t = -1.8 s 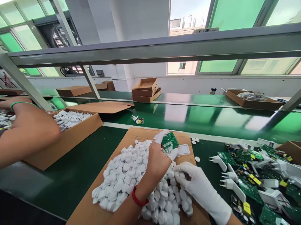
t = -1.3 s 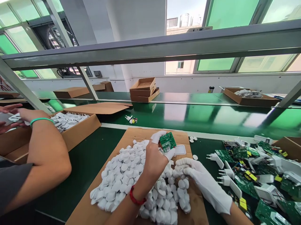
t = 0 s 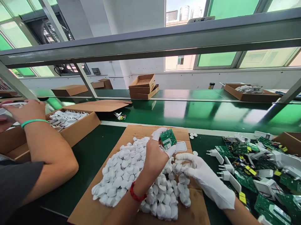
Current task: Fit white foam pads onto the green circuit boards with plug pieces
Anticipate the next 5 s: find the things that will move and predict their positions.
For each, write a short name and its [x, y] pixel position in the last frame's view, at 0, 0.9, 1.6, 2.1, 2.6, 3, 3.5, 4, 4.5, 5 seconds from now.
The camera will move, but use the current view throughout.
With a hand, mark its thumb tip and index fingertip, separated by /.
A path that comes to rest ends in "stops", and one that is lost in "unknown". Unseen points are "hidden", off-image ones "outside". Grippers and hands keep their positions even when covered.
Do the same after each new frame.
green circuit board with white plug: [168, 139] [170, 140] [187, 161] [187, 165] [188, 170] [191, 171] [190, 171] [187, 172] [190, 168] [188, 161]
round white foam pad: [179, 167] [194, 159] hidden hidden hidden hidden [192, 171] [189, 172] [191, 168] [189, 161]
left hand: [174, 145]/[167, 131] [174, 148]/[169, 131] [193, 174]/[193, 160] [196, 180]/[193, 160] [187, 175]/[191, 162] [178, 167]/[188, 167] [200, 186]/[192, 162] [188, 181]/[185, 167] [191, 174]/[187, 164] [195, 171]/[187, 157]
right hand: [179, 170]/[176, 159] [192, 152]/[186, 147] [195, 169]/[188, 161] [196, 165]/[184, 150] [187, 172]/[177, 158] [185, 167]/[184, 164] [189, 162]/[182, 163] [184, 176]/[172, 155] [185, 170]/[179, 154] [192, 152]/[182, 147]

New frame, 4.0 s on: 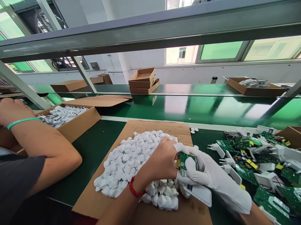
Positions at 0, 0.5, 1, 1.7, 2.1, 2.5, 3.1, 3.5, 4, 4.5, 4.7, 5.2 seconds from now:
green circuit board with white plug: [188, 165] [190, 162] [188, 155] [180, 145] [169, 135] [166, 132] [167, 131] [166, 133] [176, 145] [190, 169] [192, 179] [194, 185]
round white foam pad: [190, 165] [191, 161] [190, 154] [175, 139] [168, 132] [165, 130] [167, 129] [168, 131] hidden hidden hidden hidden
round white foam pad: hidden hidden hidden hidden hidden [188, 152] [196, 151] [198, 149] [200, 149] [211, 166] [206, 173] [213, 183]
left hand: [189, 174]/[186, 161] [191, 167]/[188, 158] [196, 164]/[187, 151] [185, 147]/[187, 140] [166, 128]/[171, 126] [162, 130]/[163, 122] [163, 125]/[168, 126] [171, 130]/[169, 128] [179, 151]/[182, 132] [195, 186]/[203, 141] [198, 212]/[205, 144] [195, 210]/[202, 141]
right hand: [185, 169]/[173, 148] [186, 163]/[180, 148] [194, 146]/[183, 141] [191, 158]/[182, 142] [182, 160]/[174, 157] [185, 154]/[183, 149] [198, 153]/[200, 142] [204, 147]/[198, 137] [201, 154]/[196, 140] [216, 167]/[203, 157] [212, 176]/[193, 169] [210, 207]/[197, 170]

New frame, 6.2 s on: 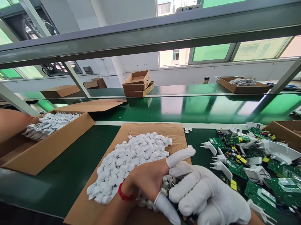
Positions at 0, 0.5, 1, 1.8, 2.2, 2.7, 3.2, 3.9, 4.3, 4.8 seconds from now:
green circuit board with white plug: [183, 206] [174, 201] [180, 166] [164, 150] [144, 114] [138, 118] stops
green circuit board with white plug: hidden hidden hidden hidden hidden [214, 139] [207, 140] [153, 125] [159, 137] [161, 136]
round white foam pad: hidden hidden [194, 161] [183, 151] [157, 111] hidden hidden hidden hidden hidden
left hand: outside/[197, 142] outside/[203, 156] [194, 193]/[184, 134] [178, 167]/[177, 136] [164, 116]/[160, 109] [218, 142]/[214, 137] [214, 135]/[210, 133] [147, 122]/[152, 115] [160, 146]/[158, 123] [166, 145]/[156, 124]

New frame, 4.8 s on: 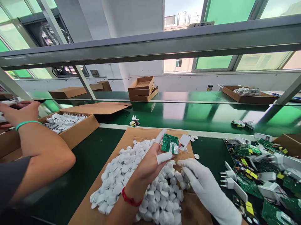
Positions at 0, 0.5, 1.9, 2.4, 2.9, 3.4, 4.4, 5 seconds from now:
green circuit board with white plug: [170, 144] [183, 157] [195, 162] [196, 182] [198, 195] [196, 180] [204, 190] [197, 175]
round white foam pad: [185, 171] [202, 161] hidden [200, 184] [204, 194] [200, 178] [209, 190] [201, 177]
left hand: [177, 154]/[164, 130] [190, 174]/[186, 141] [194, 179]/[189, 142] [200, 199]/[208, 159] [201, 218]/[218, 179] [200, 198]/[200, 173] [209, 209]/[217, 174] [201, 194]/[198, 158]
right hand: [185, 167]/[177, 166] [202, 165]/[202, 157] [204, 158]/[191, 149] [201, 185]/[179, 170] [208, 189]/[186, 186] [204, 172]/[194, 181] [204, 186]/[190, 184] [204, 186]/[200, 187]

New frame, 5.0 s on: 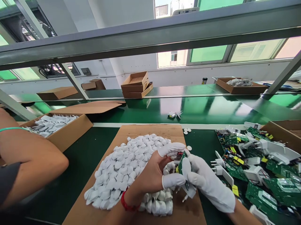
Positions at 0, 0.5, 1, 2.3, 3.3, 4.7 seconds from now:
green circuit board with white plug: [182, 166] [182, 153] [179, 161] [160, 142] [177, 153] [165, 151]
round white foam pad: [186, 167] hidden hidden [161, 141] [178, 158] hidden
round white foam pad: hidden hidden hidden [178, 155] [190, 157] [195, 151]
left hand: [184, 183]/[184, 150] [181, 166]/[193, 148] [187, 174]/[192, 151] [158, 135]/[165, 140] [179, 154]/[186, 155] [171, 161]/[169, 136]
right hand: [187, 176]/[186, 177] [185, 150]/[180, 160] [198, 155]/[185, 176] [179, 153]/[179, 150] [177, 156]/[181, 153] [196, 142]/[197, 135]

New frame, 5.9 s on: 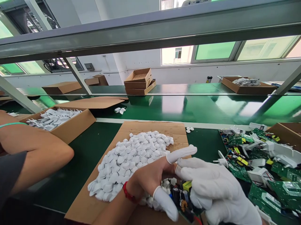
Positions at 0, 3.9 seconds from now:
green circuit board with white plug: [182, 197] [186, 159]
round white foam pad: [198, 199] [194, 155]
left hand: outside/[195, 148] [190, 175]/[186, 137]
right hand: outside/[197, 184] [206, 139]/[188, 136]

